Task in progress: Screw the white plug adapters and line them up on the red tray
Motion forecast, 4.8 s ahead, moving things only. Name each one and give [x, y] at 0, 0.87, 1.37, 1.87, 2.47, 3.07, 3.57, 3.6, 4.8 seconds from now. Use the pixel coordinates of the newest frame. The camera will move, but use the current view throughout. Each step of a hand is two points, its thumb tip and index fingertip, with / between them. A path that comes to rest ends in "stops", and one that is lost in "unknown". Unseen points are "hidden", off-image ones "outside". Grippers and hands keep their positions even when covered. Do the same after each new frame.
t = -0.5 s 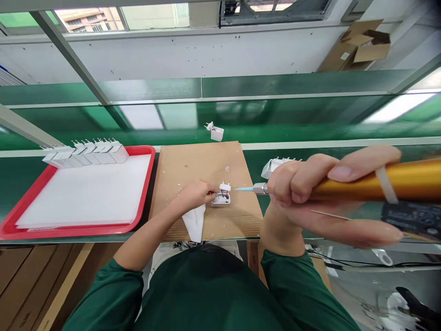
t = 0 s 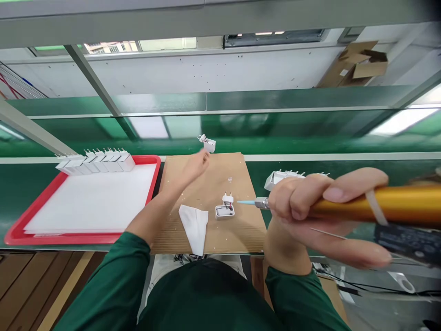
gold tool with blue tip: [346, 206] [316, 208] [320, 209] [324, 209] [346, 208] [362, 208] [365, 207] [365, 207] hidden
white plug adapter: [225, 209] [225, 209] [223, 211] [231, 210] [238, 213] [238, 220] [241, 218] [242, 218] [219, 223]
white plug adapter: [209, 144] [234, 175] stops
left hand: [211, 163]/[210, 160] [230, 185]/[226, 170] [218, 209]/[219, 215] [223, 199]/[219, 203] [235, 218]/[241, 197] [234, 218]/[232, 209] [227, 218]/[234, 214] [226, 217]/[235, 214] [233, 219]/[232, 210]
right hand: [393, 276]/[342, 208] [350, 248]/[331, 200] unknown

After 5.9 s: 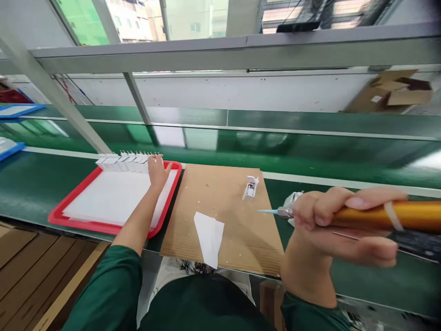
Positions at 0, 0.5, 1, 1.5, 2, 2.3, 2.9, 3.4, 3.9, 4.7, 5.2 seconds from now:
gold tool with blue tip: [358, 218] [395, 215] [414, 216] [420, 207] [428, 212] [429, 213] [430, 218] [430, 226] stops
white plug adapter: [251, 188] [253, 194] [253, 195] [246, 200] [250, 206] [250, 206] [250, 207] [265, 215] [271, 218] stops
left hand: [172, 163]/[167, 157] [249, 203]/[249, 189] [252, 203]/[258, 190] [246, 210]/[248, 196] [249, 215]/[253, 200] [249, 216]/[253, 201] [249, 217]/[254, 202] [269, 229]/[264, 210] [279, 234]/[271, 210] stops
right hand: [389, 243]/[362, 211] [397, 245]/[362, 213] [392, 246]/[365, 212] [373, 230]/[353, 203] [374, 236]/[357, 211] [378, 235]/[358, 210] [393, 249]/[359, 214] [425, 270]/[372, 224] [414, 260]/[369, 223] [407, 255]/[369, 220] [404, 251]/[366, 219]

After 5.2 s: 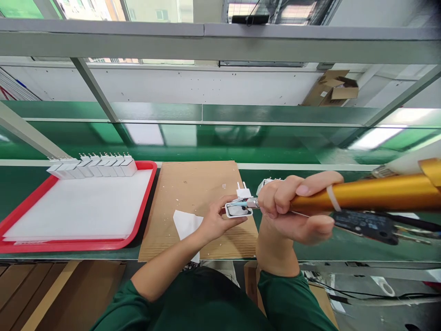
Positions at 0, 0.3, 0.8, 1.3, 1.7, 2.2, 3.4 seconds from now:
gold tool with blue tip: [343, 197] [341, 197] [332, 196] [320, 195] [323, 195] [326, 194] [328, 194]
white plug adapter: [238, 207] [234, 209] [219, 208] [208, 208] [209, 211] stops
left hand: [248, 220]/[242, 199] [245, 220]/[240, 200] [236, 216]/[232, 199] [219, 208]/[215, 202] [214, 212]/[214, 207] [209, 218]/[210, 215] [207, 210]/[214, 204]
right hand: [328, 220]/[305, 197] [331, 224]/[306, 197] [341, 233]/[304, 199] [335, 224]/[304, 195] [331, 225]/[304, 198] [330, 225]/[305, 194] [321, 223]/[305, 196]

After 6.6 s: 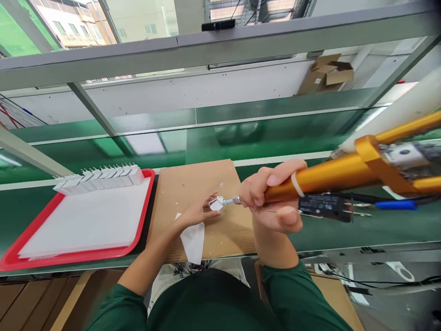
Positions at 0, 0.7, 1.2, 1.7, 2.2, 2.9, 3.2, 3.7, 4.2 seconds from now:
gold tool with blue tip: [335, 174] [309, 181] [312, 176] [311, 177] [310, 179] [310, 181] [307, 187] stops
white plug adapter: [216, 203] [222, 202] [215, 200] [214, 203] [214, 202] [214, 202] [225, 206] [235, 205] [236, 204]
left hand: [220, 213]/[220, 195] [221, 215]/[220, 195] [216, 212]/[213, 189] [214, 212]/[214, 187] [213, 212]/[213, 189] [213, 213]/[211, 190] [229, 217]/[221, 196] [242, 217]/[229, 195] [243, 216]/[230, 195]
right hand: [282, 213]/[276, 192] [287, 211]/[280, 191] [284, 206]/[276, 187] [286, 201]/[277, 182] [287, 202]/[276, 183] [297, 213]/[279, 186] [302, 223]/[283, 193] [300, 214]/[280, 193] [299, 215]/[280, 190]

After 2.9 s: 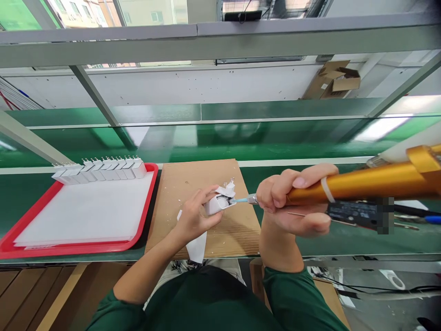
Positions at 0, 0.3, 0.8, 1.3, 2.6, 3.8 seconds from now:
gold tool with blue tip: [342, 187] [340, 193] [340, 191] [337, 192] [334, 192] [323, 194]
white plug adapter: [220, 200] [225, 204] hidden hidden hidden [209, 209]
left hand: [218, 211]/[218, 188] [234, 216]/[226, 195] [247, 217]/[234, 195] [249, 216]/[235, 195] [245, 215]/[233, 194] [217, 211]/[222, 198]
right hand: [326, 219]/[303, 189] [335, 230]/[307, 197] [332, 221]/[306, 197] [331, 221]/[305, 194] [330, 214]/[306, 194] [333, 225]/[306, 191]

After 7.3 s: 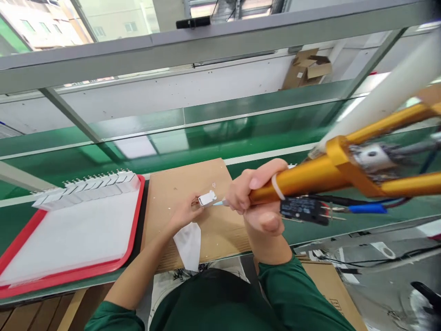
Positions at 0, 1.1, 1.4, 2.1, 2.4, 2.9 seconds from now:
gold tool with blue tip: [322, 173] [298, 173] [299, 174] [304, 176] [303, 176] [305, 180]
right hand: [263, 224]/[258, 189] [260, 209]/[258, 187] [260, 209]/[257, 186] [266, 207]/[258, 188] [267, 208]/[258, 188] [271, 223]/[262, 192]

